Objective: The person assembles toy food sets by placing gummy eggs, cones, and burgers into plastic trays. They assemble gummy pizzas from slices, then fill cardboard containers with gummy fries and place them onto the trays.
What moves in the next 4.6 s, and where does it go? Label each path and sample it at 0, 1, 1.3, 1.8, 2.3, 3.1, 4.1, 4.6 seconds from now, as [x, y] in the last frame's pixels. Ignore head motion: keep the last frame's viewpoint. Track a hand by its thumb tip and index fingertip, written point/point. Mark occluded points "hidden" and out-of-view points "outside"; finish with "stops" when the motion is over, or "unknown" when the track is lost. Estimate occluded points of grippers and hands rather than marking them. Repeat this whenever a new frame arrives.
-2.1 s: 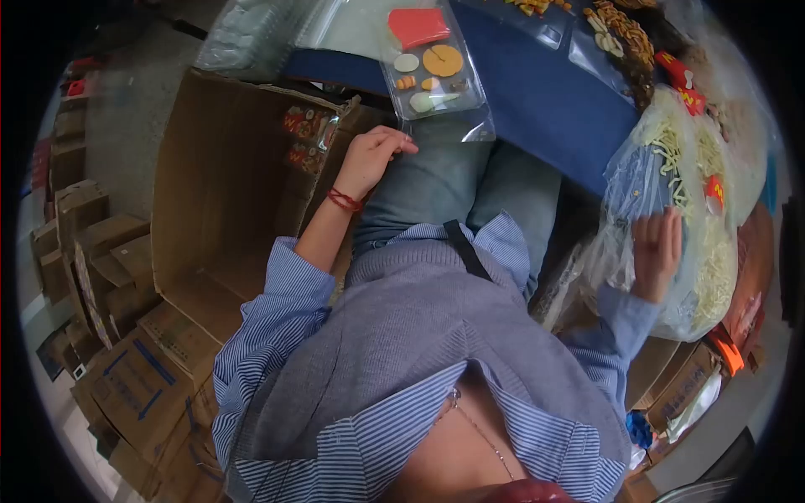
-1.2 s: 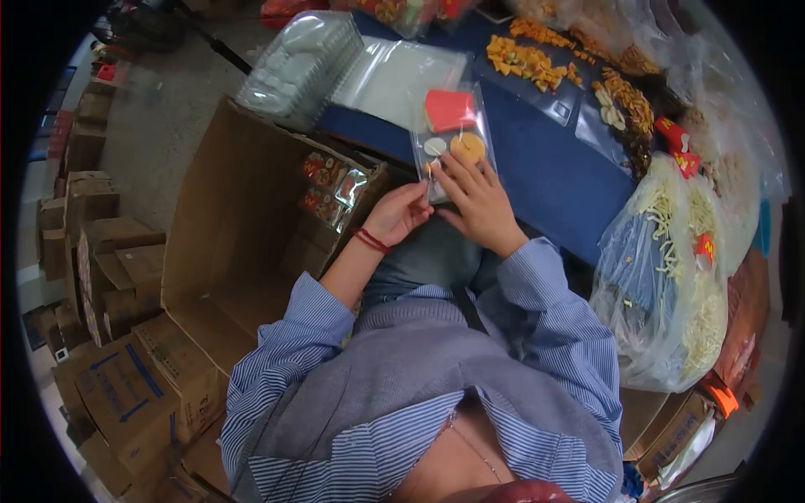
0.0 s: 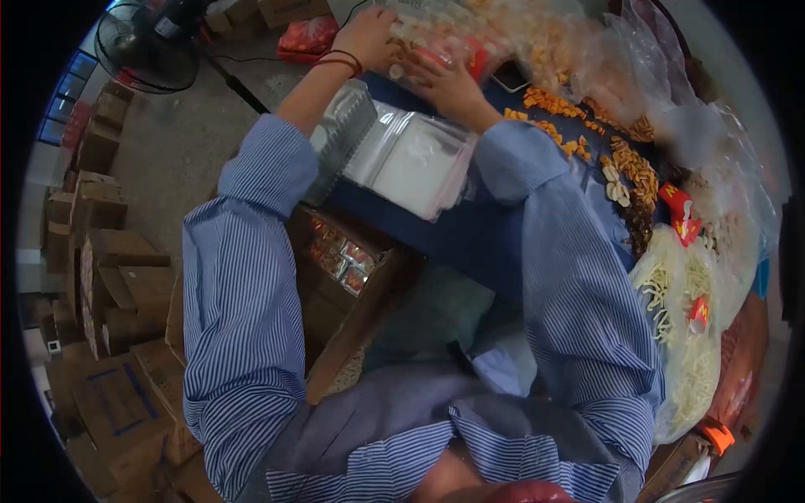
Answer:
bagged gummy food set with red fries carton: [447, 53] [420, 58] stops
clear plastic tray: hidden [310, 130] [385, 176] [556, 246] [486, 235] [494, 222] stops
clear plastic tray: hidden [311, 134] [388, 183] [563, 245] [582, 276] [574, 282] stops
gummy fried egg: hidden hidden hidden hidden hidden [608, 185] [589, 270] [592, 271]
left hand: [395, 45]/[390, 29] [284, 126]/[285, 128] [408, 192]/[406, 183] [569, 307]/[561, 309] [474, 270]/[480, 270] [564, 256]/[573, 227] [619, 216]/[619, 212] [501, 210]/[497, 203]
right hand: [430, 95]/[417, 84] [333, 165]/[313, 148] [428, 164]/[391, 136] [582, 288]/[573, 276] [580, 322]/[585, 311] [614, 191]/[617, 185] [595, 275]/[597, 274] [510, 306]/[518, 268]

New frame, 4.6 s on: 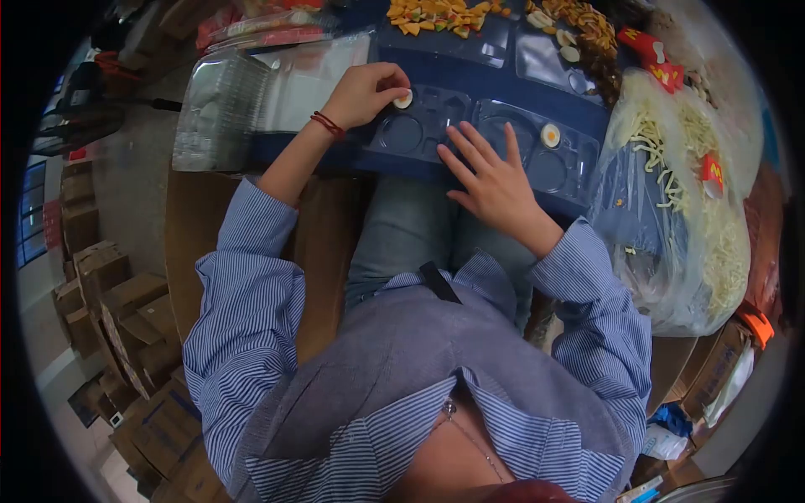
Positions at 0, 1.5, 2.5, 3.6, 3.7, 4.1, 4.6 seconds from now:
gummy fried egg: [402, 98] [416, 88] stops
small brown cola gummy: hidden [605, 99] [575, 192] [579, 185] stops
small brown cola gummy: hidden hidden hidden hidden hidden [617, 90] [582, 95]
left hand: [407, 93]/[402, 88] [594, 118]/[593, 106] [561, 191]/[576, 184] [564, 197]/[578, 187] [572, 175]/[584, 161] [604, 94]/[600, 86] [578, 102]/[579, 93]
right hand: [457, 193]/[444, 147] [613, 109]/[603, 98] [575, 203]/[580, 193] [607, 91]/[608, 89] [612, 93]/[613, 89] [622, 95]/[624, 90] [591, 102]/[590, 94]

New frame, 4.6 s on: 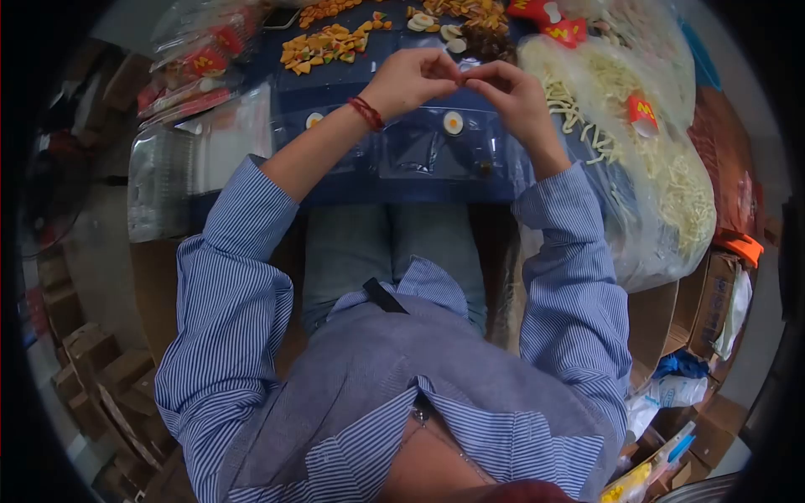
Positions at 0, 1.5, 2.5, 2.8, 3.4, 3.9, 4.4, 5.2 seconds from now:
small brown cola gummy: [462, 79] [349, 159] stops
cream gummy ice cream cone: hidden hidden [531, 123] [506, 154] [505, 142] [496, 144] stops
pale green gummy ice cream cone: hidden hidden [533, 152] [511, 188] [451, 151] [395, 122] [381, 124] [361, 128]
left hand: [455, 87]/[457, 78] [335, 176]/[346, 158] [389, 183]/[402, 162] [413, 188]/[422, 170] [424, 199]/[435, 166] [353, 144]/[344, 113] [364, 151]/[362, 116] [432, 36]/[434, 26]
right hand: [469, 82]/[468, 75] [613, 37]/[606, 31] [527, 129]/[522, 93] [501, 184]/[490, 137] [518, 166]/[498, 134] [370, 129]/[367, 109] [441, 7]/[442, 2] [492, 44]/[485, 42]

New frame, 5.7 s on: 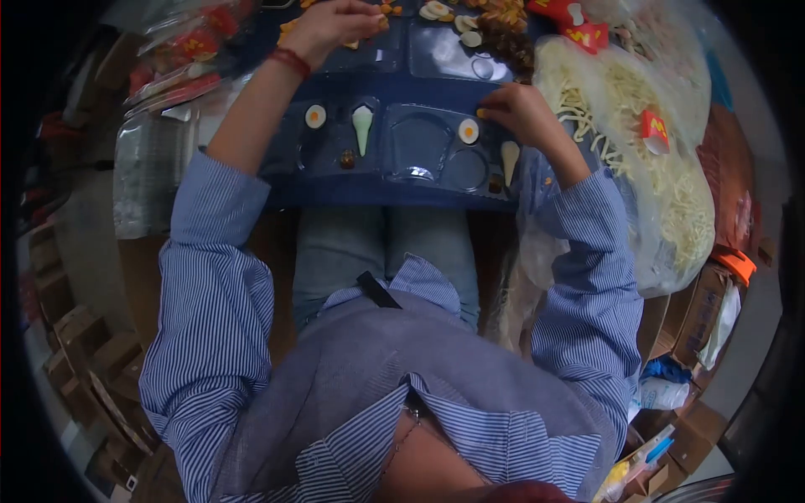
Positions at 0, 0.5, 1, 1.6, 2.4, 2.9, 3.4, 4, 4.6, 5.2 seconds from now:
gummy hot dog: [482, 112] [517, 130] [495, 148] [489, 143] hidden hidden hidden hidden hidden hidden
gummy hot dog: [382, 21] [342, 126] [339, 123] [344, 123] [336, 126] [327, 119] stops
orange gummy burger: hidden hidden hidden hidden hidden hidden outside [314, 9] [332, 99] [326, 100]
left hand: [374, 26]/[376, 23] [341, 128]/[332, 130] [337, 139]/[331, 134] [339, 143]/[339, 128] [333, 154]/[330, 131] [306, 5]/[299, 1] [311, 6]/outside [306, 12]/[300, 4] [323, 105]/[313, 96] [319, 114]/[316, 105]
right hand: [488, 109]/[486, 102] [517, 134]/[516, 130] [495, 153]/[498, 147] [485, 170]/[483, 148] [398, 18]/[394, 14] outside outside [315, 1]/[310, 2] outside [450, 163]/[440, 153]

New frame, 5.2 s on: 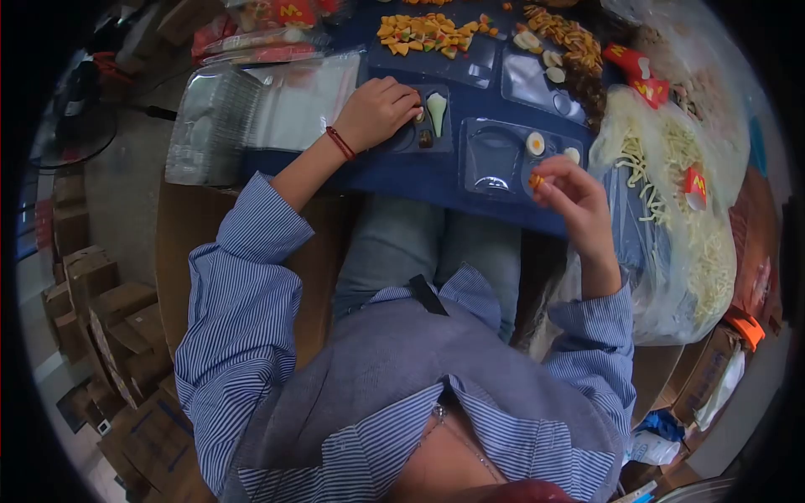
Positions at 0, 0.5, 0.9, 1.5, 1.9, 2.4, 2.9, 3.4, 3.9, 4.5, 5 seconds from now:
orange gummy burger: [536, 182] [517, 193] [526, 205] [553, 148] [549, 141] hidden hidden hidden [547, 143] stops
gummy pizza slice: hidden hidden hidden hidden hidden hidden hidden hidden [403, 99] [380, 148] [382, 160]
gummy pizza slice: hidden hidden hidden hidden hidden hidden hidden hidden [382, 58] [365, 137] [372, 156]
left hand: [414, 110]/[413, 101] [512, 206]/[516, 189] [524, 192]/[521, 188] [519, 198]/[531, 176] [512, 197]/[524, 180] [505, 199]/[520, 173] [432, 141]/[421, 94] [414, 53]/[408, 41] [382, 59]/[387, 53] [362, 142]/[362, 129] [361, 168]/[371, 154]
right hand: [540, 184]/[532, 173] [537, 192]/[527, 183] [540, 208]/[538, 197] [559, 151]/[565, 146] [551, 148]/[556, 147] [543, 183]/[551, 145] [538, 170]/[544, 128] [446, 49]/[450, 43] [417, 98]/[411, 87] [383, 142]/[387, 132] [387, 147]/[387, 142]

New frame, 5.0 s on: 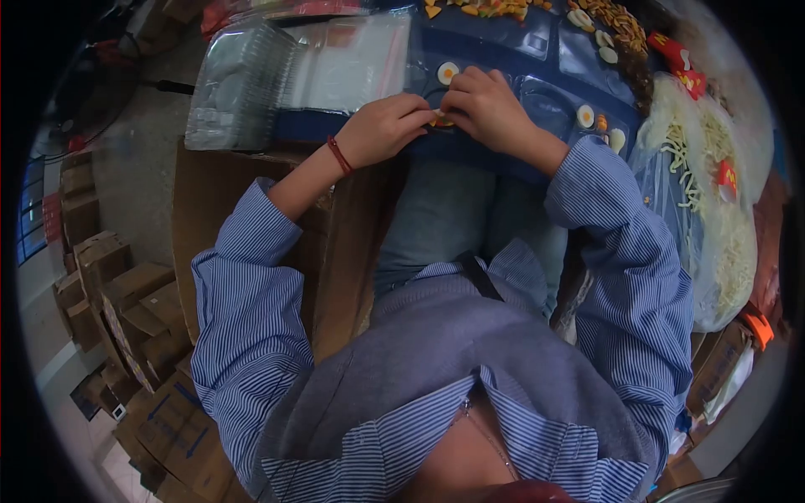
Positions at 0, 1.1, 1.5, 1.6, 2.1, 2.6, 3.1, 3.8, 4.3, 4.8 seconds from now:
gummy pizza slice: hidden [460, 73] [452, 113] [452, 115] hidden hidden hidden [465, 114] [465, 114] hidden
gummy pizza slice: hidden hidden [435, 105] [437, 105] [444, 88] [426, 99] [432, 103] [440, 110] stops
gummy pizza slice: hidden hidden hidden hidden hidden hidden hidden [480, 9] [478, 60] [457, 106]
left hand: [420, 131]/[432, 116] [448, 15]/[446, 12] [427, 98]/[428, 97] [430, 98]/[430, 95] [436, 114]/[442, 116] [421, 209]/[418, 204] [657, 395]/[672, 389] [459, 57]/[464, 33] [466, 24]/[463, 22] [442, 104]/[437, 98]
right hand: [449, 110]/[449, 104] [465, 69]/[464, 68] [459, 112]/[461, 106] [463, 113]/[462, 106] [450, 87]/[455, 82] [438, 102]/[437, 93] [459, 110]/[443, 100] [488, 11]/[488, 6] [483, 65]/[485, 60] [471, 115]/[473, 107]

